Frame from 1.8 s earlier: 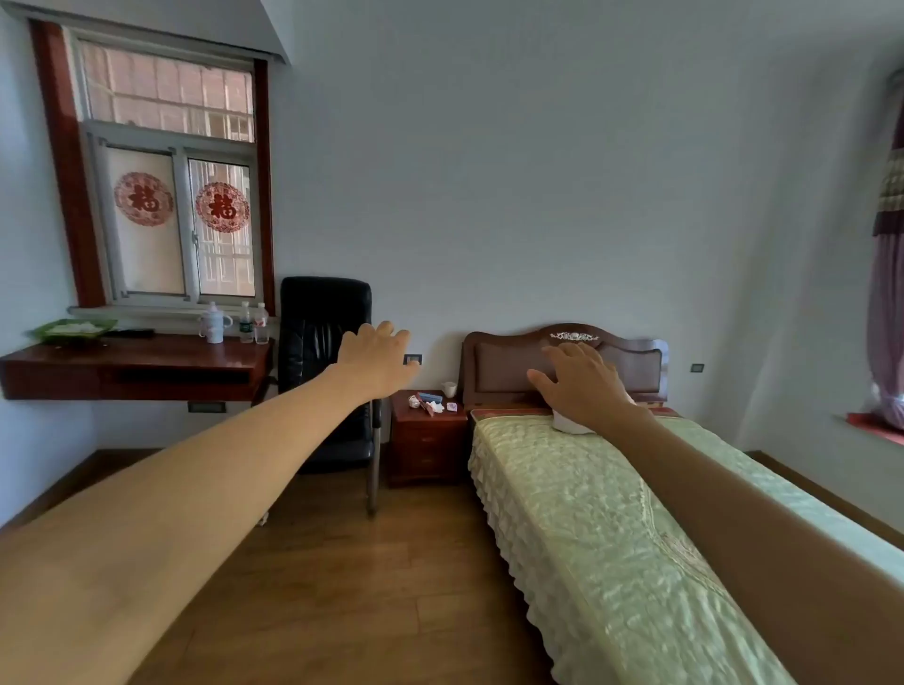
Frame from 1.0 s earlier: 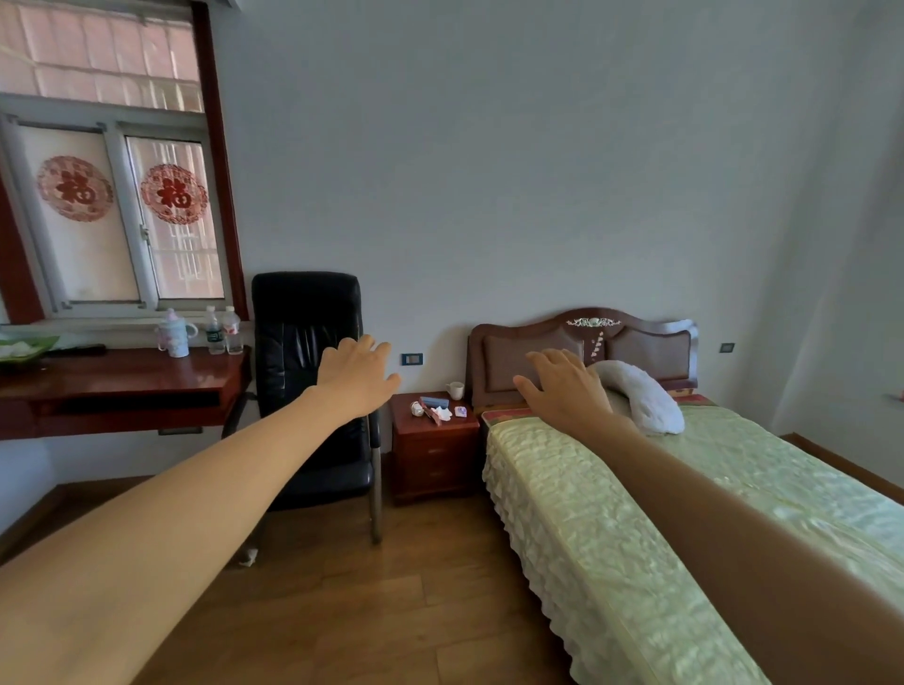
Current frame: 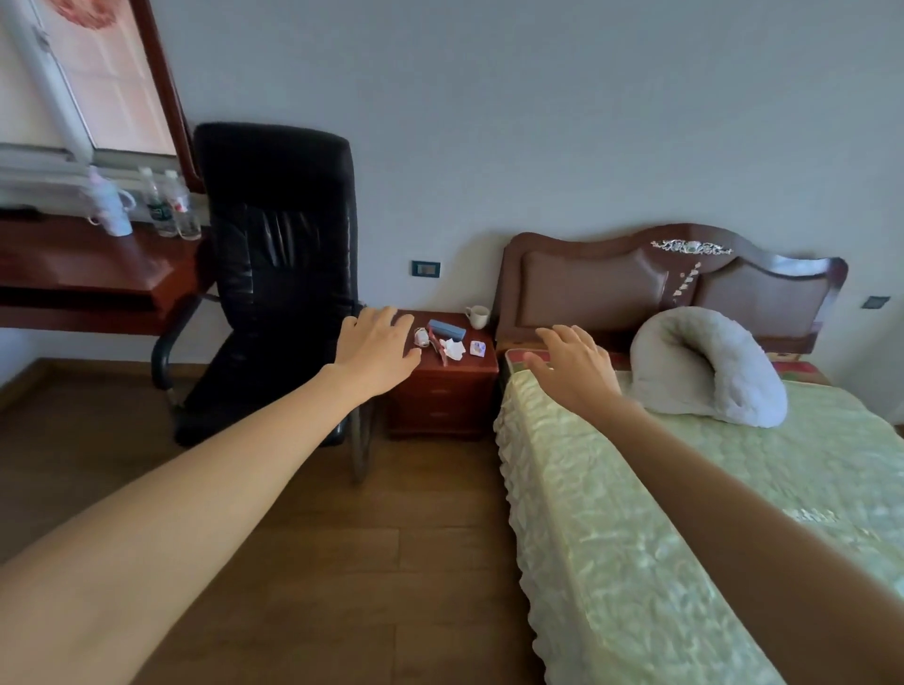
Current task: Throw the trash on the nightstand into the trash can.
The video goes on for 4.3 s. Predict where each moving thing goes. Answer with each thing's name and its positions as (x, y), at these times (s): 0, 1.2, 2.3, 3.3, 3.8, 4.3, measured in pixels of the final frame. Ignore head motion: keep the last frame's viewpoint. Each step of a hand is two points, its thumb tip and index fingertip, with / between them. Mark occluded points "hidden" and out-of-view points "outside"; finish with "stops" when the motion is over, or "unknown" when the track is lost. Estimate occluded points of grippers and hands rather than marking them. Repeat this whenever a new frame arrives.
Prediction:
red snack wrapper: (436, 346) (436, 346) (436, 346) (434, 342) (445, 333) (460, 290)
crumpled white tissue: (453, 349) (453, 349) (453, 349) (453, 342) (471, 333) (491, 298)
left hand: (419, 346)/(406, 313) (441, 292)/(431, 282) (431, 336)/(423, 333) (449, 346)/(436, 344) (446, 338)/(442, 332) (450, 291)/(450, 286)
right hand: (530, 350)/(542, 324) (491, 289)/(494, 285) (459, 338)/(462, 334) (458, 342)/(456, 339) (475, 333)/(472, 330) (492, 300)/(492, 295)

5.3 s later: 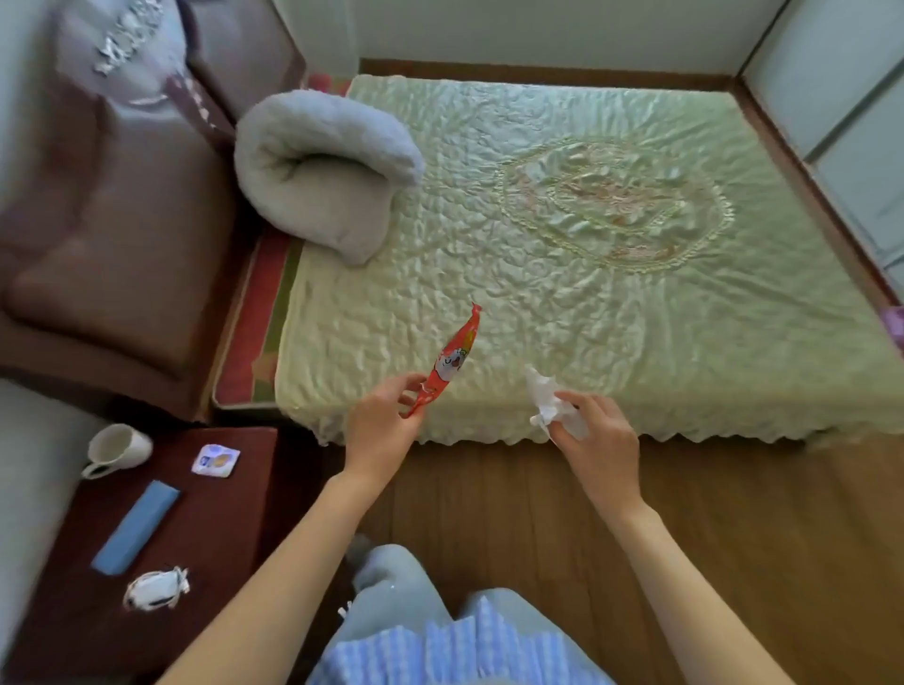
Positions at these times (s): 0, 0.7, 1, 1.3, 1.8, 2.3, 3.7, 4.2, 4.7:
red snack wrapper: (451, 360) outside outside outside outside outside outside outside outside
crumpled white tissue: (552, 404) outside outside outside outside outside outside outside outside
left hand: (431, 403)/(428, 380) (885, 545)/outside outside outside outside outside outside outside outside
right hand: (549, 422)/(557, 398) outside outside outside outside outside outside outside outside

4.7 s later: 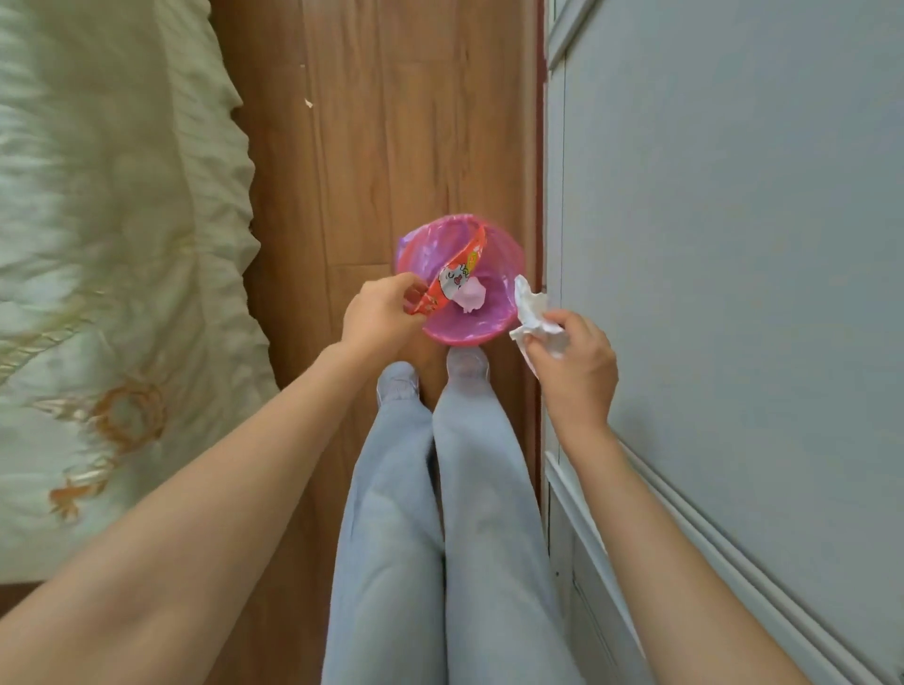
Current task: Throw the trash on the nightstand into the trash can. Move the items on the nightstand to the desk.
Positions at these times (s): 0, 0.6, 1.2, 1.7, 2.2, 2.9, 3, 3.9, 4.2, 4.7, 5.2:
red snack wrapper: (453, 274) (463, 306) (430, 328) (430, 328) (430, 328) (430, 328) (430, 328) hidden hidden hidden hidden
crumpled white tissue: (534, 316) (506, 306) (465, 297) (460, 296) (460, 296) (460, 296) (460, 296) hidden hidden hidden hidden
left hand: (426, 315)/(430, 294) (444, 324)/(442, 309) (415, 289)/(411, 270) (350, 259)/(336, 235) outside unknown
right hand: (523, 336)/(543, 320) (501, 312)/(513, 303) (468, 302)/(477, 279) (449, 268)/(463, 235) (239, 347)/(289, 228) unknown

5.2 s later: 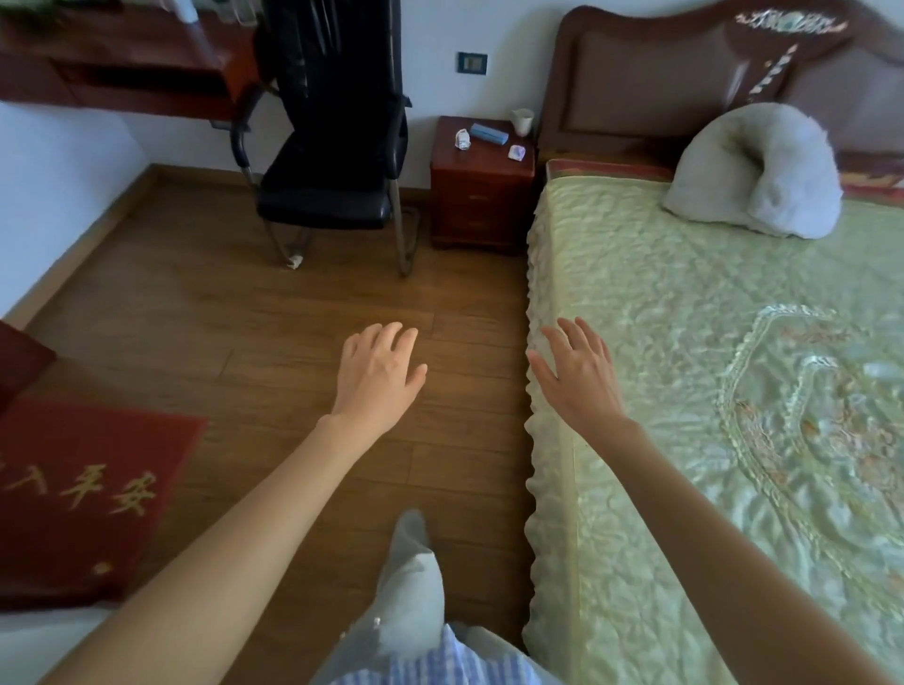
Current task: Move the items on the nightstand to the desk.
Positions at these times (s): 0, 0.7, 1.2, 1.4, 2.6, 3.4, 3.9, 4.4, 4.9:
left hand: (420, 364)/(406, 331) (442, 179)/(436, 161) (482, 108)/(473, 94) (482, 96)/(473, 85) (481, 65)/(475, 59) (466, 121)/(456, 119) (473, 140)/(460, 132) (465, 150)/(462, 133) (464, 137)/(456, 129)
right hand: (534, 352)/(547, 329) (513, 178)/(527, 168) (533, 103)/(540, 98) (529, 91)/(536, 87) (522, 65)/(526, 64) (492, 115)/(496, 114) (486, 138)/(491, 129) (489, 141)/(493, 133) (484, 132)/(490, 123)

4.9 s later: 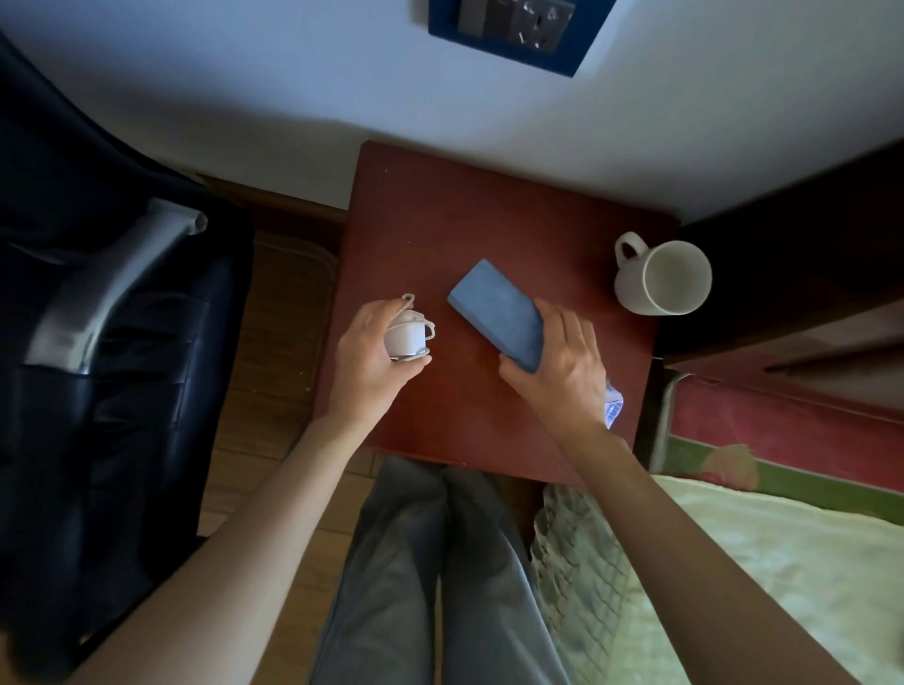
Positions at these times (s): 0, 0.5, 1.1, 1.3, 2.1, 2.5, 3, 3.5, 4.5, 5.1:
white charger with coiled cable: (407, 336) (217, 394) hidden hidden hidden hidden hidden hidden hidden hidden
blue rectangular power bank: (503, 315) (435, 320) hidden hidden hidden hidden hidden hidden hidden hidden
left hand: (430, 357)/(406, 300) (299, 429)/(207, 308) unknown
right hand: (506, 356)/(537, 306) (445, 404)/(495, 297) unknown

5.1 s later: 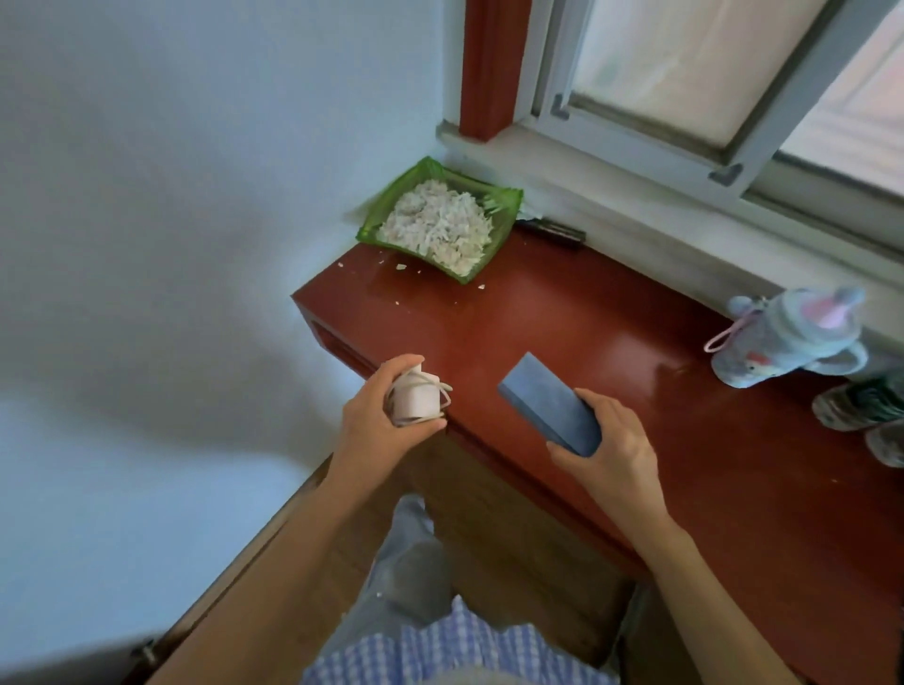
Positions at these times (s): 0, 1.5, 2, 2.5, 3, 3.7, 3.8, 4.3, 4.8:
white charger with coiled cable: (417, 397) (417, 304) (437, 319) (503, 315) (512, 294) (512, 285) stops
blue rectangular power bank: (551, 405) (539, 260) (545, 264) stops
left hand: (447, 424)/(424, 361) (435, 310)/(425, 270) (449, 328)/(446, 288) (512, 324)/(510, 285) (518, 302)/(517, 267) (504, 305)/(514, 277) (499, 305)/(511, 284) (478, 352)/(490, 333) (578, 467)/(601, 440)
right hand: (550, 449)/(576, 392) (540, 281)/(559, 253) (506, 338)/(539, 315) (500, 355)/(535, 331) (501, 357)/(536, 330) (503, 355)/(536, 329) (507, 353)/(537, 330) (547, 382)/(571, 377) (662, 612)/(704, 615)

